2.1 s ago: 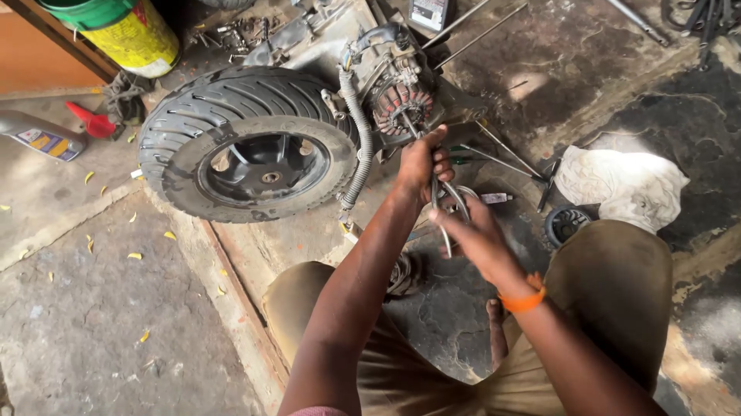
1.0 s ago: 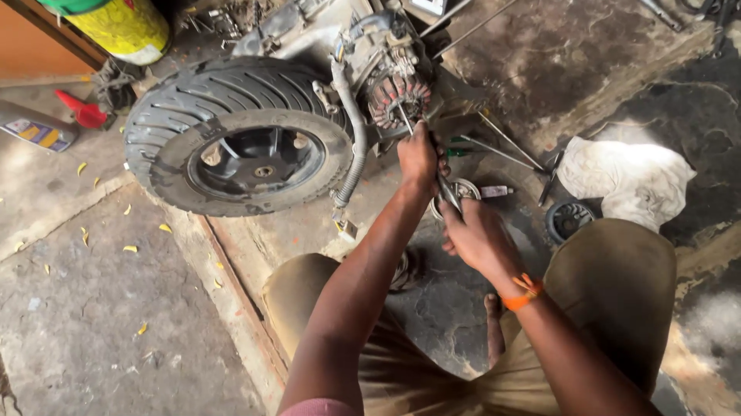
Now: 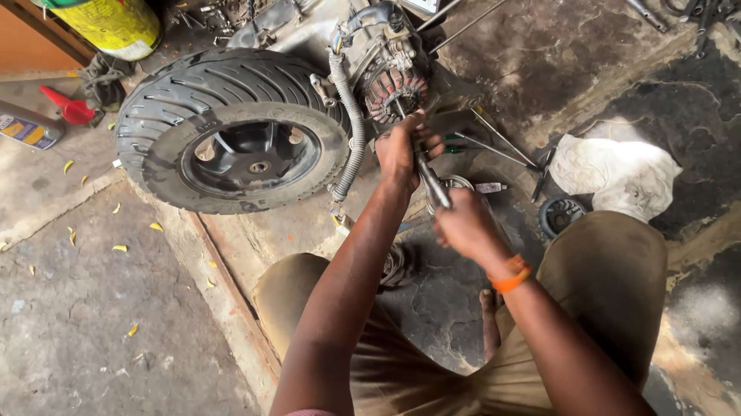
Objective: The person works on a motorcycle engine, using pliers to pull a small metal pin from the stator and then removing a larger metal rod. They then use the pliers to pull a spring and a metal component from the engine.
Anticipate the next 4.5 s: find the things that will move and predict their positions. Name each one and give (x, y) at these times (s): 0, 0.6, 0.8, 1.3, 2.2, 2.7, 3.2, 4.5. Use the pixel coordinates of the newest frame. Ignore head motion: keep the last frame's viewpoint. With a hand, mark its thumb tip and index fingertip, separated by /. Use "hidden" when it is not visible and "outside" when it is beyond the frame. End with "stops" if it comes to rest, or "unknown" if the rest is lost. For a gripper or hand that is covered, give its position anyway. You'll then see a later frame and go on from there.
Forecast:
thin metal rod: (402, 111) (401, 109) (402, 106) (403, 115) (389, 120) (395, 113) (399, 110) hidden
left hand: (420, 112)/(426, 126) (414, 115)/(422, 130) (415, 112)/(424, 127) (426, 123)/(425, 136) (413, 115)/(415, 134) (405, 110)/(411, 135) (410, 107)/(419, 127) (406, 109)/(414, 132)
right hand: (440, 210)/(436, 204) (438, 209)/(434, 204) (444, 184)/(426, 211) (443, 218)/(451, 206) (435, 218)/(430, 221) (427, 221)/(445, 196) (436, 221)/(421, 208) (432, 189)/(421, 213)

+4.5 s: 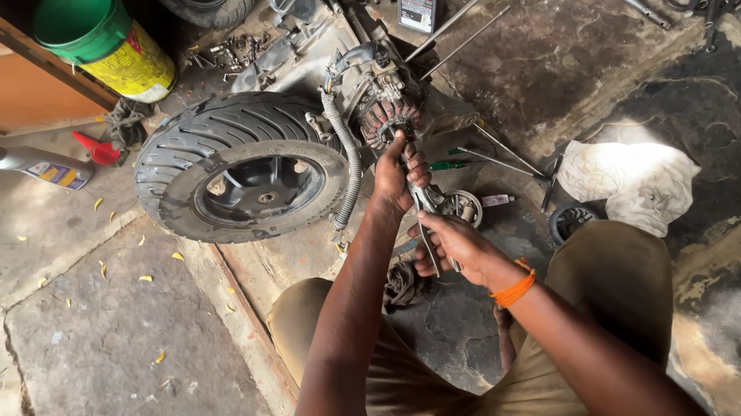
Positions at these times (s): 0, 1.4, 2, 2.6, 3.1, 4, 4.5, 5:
metal pliers: (424, 210) (409, 201) (415, 202) (415, 196) (421, 197) (421, 194) stops
left hand: (396, 131)/(405, 154) (403, 147)/(401, 159) (404, 154)/(407, 162) (397, 137)/(408, 140) (398, 138)/(409, 139) (389, 140)/(408, 138) (387, 138)/(404, 141) (392, 141)/(413, 141)
right hand: (423, 211)/(414, 234) (400, 243)/(411, 232) (410, 235)/(424, 230) (420, 230)/(410, 230) (425, 227)/(424, 220) (428, 229)/(439, 212) (432, 225)/(443, 202) (431, 225)/(424, 217)

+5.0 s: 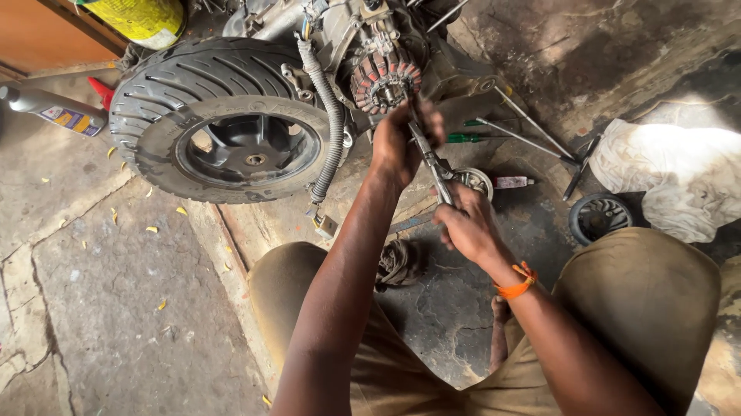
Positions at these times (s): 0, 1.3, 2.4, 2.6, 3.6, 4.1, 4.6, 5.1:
metal pliers: (434, 165) (437, 180) (445, 191) (448, 184) (454, 180) (448, 190) (450, 179) (449, 186)
left hand: (404, 105)/(429, 106) (435, 98)/(449, 116) (439, 98)/(444, 121) (436, 99)/(443, 121) (440, 102)/(444, 117) (445, 98)/(441, 117) (436, 101)/(445, 118) (434, 108)/(440, 119)
right hand: (439, 208)/(433, 198) (451, 196)/(436, 197) (428, 202)/(433, 208) (425, 221)/(455, 199) (449, 201)/(449, 202) (441, 196)/(439, 206) (447, 208)/(455, 206) (448, 202)/(462, 198)

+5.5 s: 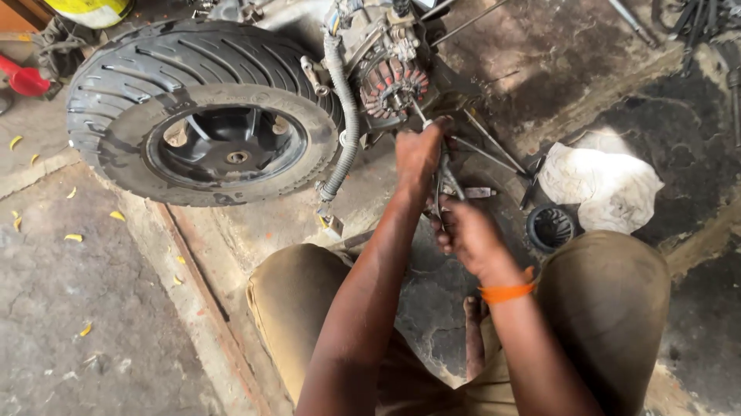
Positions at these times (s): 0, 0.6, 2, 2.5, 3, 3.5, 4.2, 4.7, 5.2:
metal pliers: (446, 183) (445, 190) (441, 189) (443, 189) (439, 179) (437, 174) (429, 189) stops
thin metal rod: (420, 113) (416, 113) (413, 118) (416, 114) (411, 114) (410, 108) (395, 123) stops
left hand: (443, 115)/(444, 136) (429, 107)/(436, 132) (437, 115)/(440, 135) (440, 119)/(436, 136) (433, 122)/(426, 138) (426, 117)/(428, 130) (396, 128)/(410, 133) (400, 128)/(414, 129) (395, 127)/(414, 126)
right hand: (446, 200)/(441, 203) (464, 181)/(438, 213) (449, 196)/(433, 211) (466, 175)/(441, 221) (456, 171)/(443, 216) (456, 162)/(438, 204) (430, 224)/(430, 233) (434, 225)/(433, 233) (438, 220)/(448, 216)

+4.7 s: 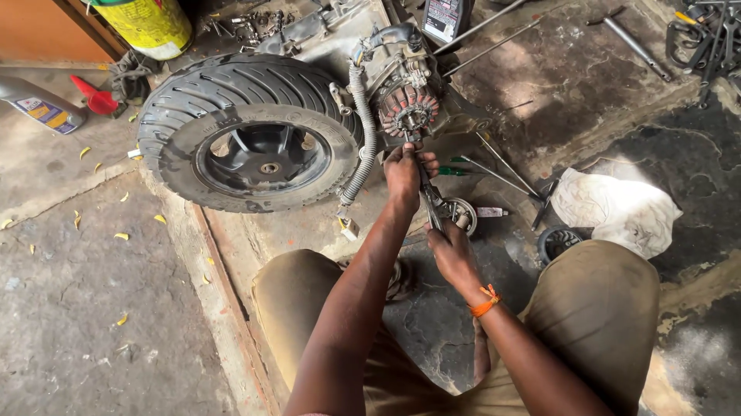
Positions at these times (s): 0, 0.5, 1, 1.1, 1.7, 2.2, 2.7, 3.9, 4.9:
metal pliers: (428, 196) (431, 193) (421, 197) (418, 199) (417, 203) (417, 209) (424, 199) (423, 203) (397, 270)
left hand: (407, 143)/(420, 145) (402, 142)/(419, 142) (414, 143)/(426, 157) (414, 147)/(423, 161) (416, 145)/(414, 163) (419, 146)/(416, 160) (417, 143)/(418, 156) (415, 140)/(420, 158) (394, 187)/(391, 189)
right hand: (431, 228)/(431, 236) (435, 223)/(446, 222) (433, 212)/(414, 228) (432, 212)/(410, 230) (417, 233)/(436, 211) (425, 212)/(408, 221) (434, 221)/(444, 201) (423, 253)/(406, 221) (406, 287)/(405, 292)

